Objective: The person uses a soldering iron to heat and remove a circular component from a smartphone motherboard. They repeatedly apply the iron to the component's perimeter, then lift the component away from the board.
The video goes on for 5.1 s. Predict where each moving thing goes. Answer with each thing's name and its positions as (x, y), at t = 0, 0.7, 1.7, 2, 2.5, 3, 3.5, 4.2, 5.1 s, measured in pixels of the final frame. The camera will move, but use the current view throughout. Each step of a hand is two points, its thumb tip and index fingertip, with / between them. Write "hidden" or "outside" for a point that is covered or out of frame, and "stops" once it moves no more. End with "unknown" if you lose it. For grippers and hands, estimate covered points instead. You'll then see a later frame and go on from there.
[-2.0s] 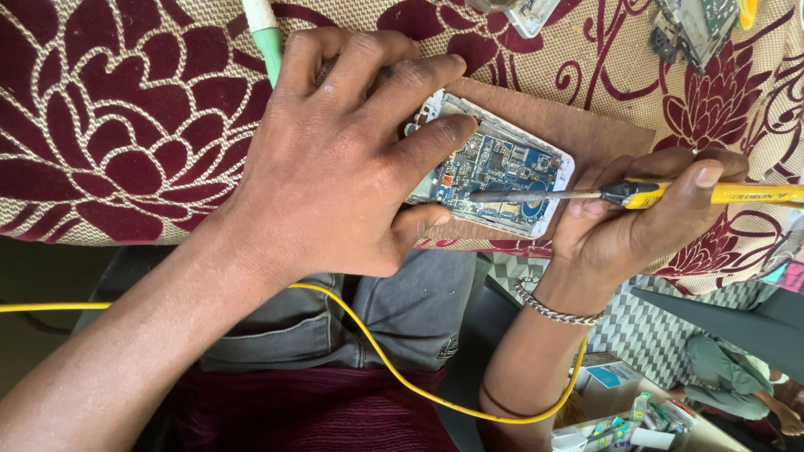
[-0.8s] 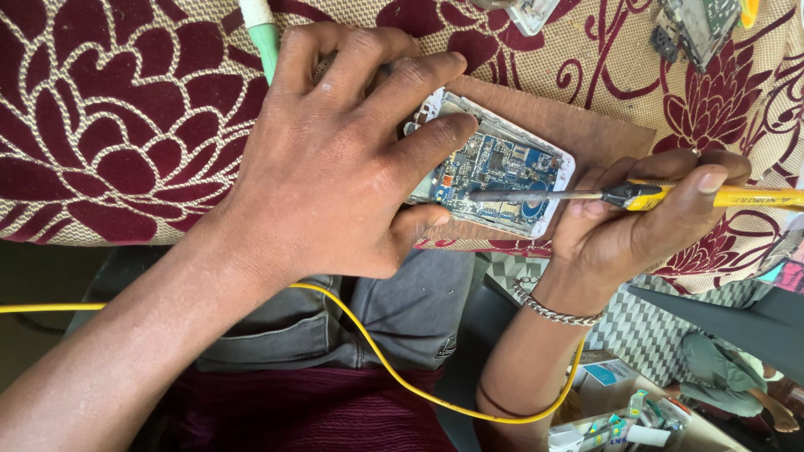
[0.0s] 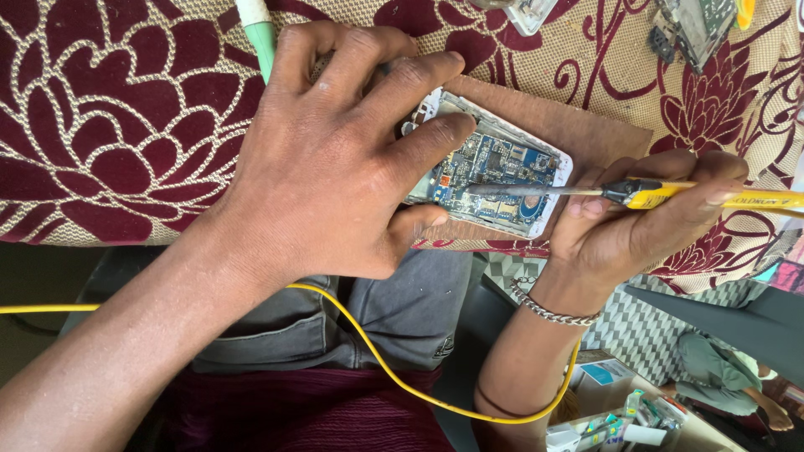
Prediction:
left hand: (425, 221)/(443, 127) (420, 225)/(445, 124) (420, 225)/(445, 128) (421, 227)/(446, 130) (418, 227)/(447, 130) (424, 227)/(452, 130) (432, 237)/(453, 138) (434, 234)/(451, 137) (429, 231)/(452, 135)
right hand: (596, 180)/(738, 198) (724, 191)/(749, 161) (678, 182)/(752, 193) (639, 173)/(765, 181) (667, 192)/(744, 187) (714, 205)/(722, 175) (599, 201)/(763, 200) (589, 205)/(758, 193) (636, 184)/(748, 193)

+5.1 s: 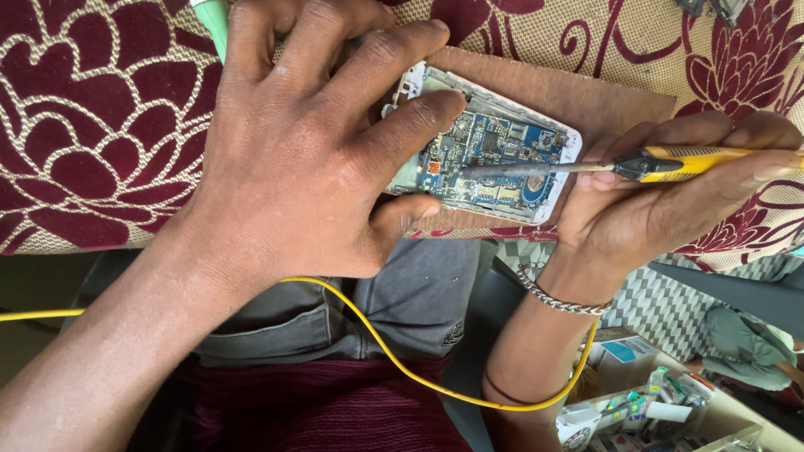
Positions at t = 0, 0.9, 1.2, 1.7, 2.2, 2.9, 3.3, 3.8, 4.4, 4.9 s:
right hand: (652, 155)/(786, 159) (764, 167)/(714, 142) (745, 168)/(720, 142) (736, 170)/(744, 133) (777, 178)/(728, 141) (766, 174)/(724, 138) (765, 181)/(719, 141) (773, 170)/(724, 138) (774, 184)/(726, 137) (759, 195)/(720, 147)

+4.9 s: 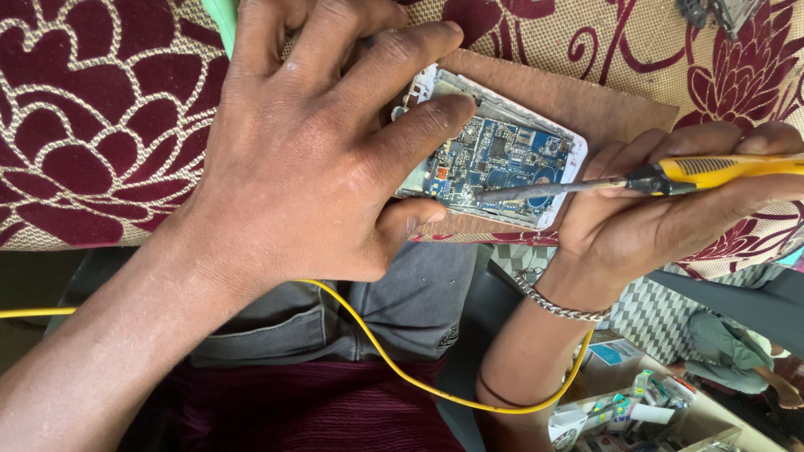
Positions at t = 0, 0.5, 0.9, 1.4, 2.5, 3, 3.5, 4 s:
right hand: (764, 207)/(725, 157) (782, 192)/(738, 149) (789, 192)/(740, 152) (786, 203)/(713, 167) (795, 208)/(711, 170) (775, 209)/(709, 171) (782, 203)/(708, 170) (774, 207)/(717, 165)

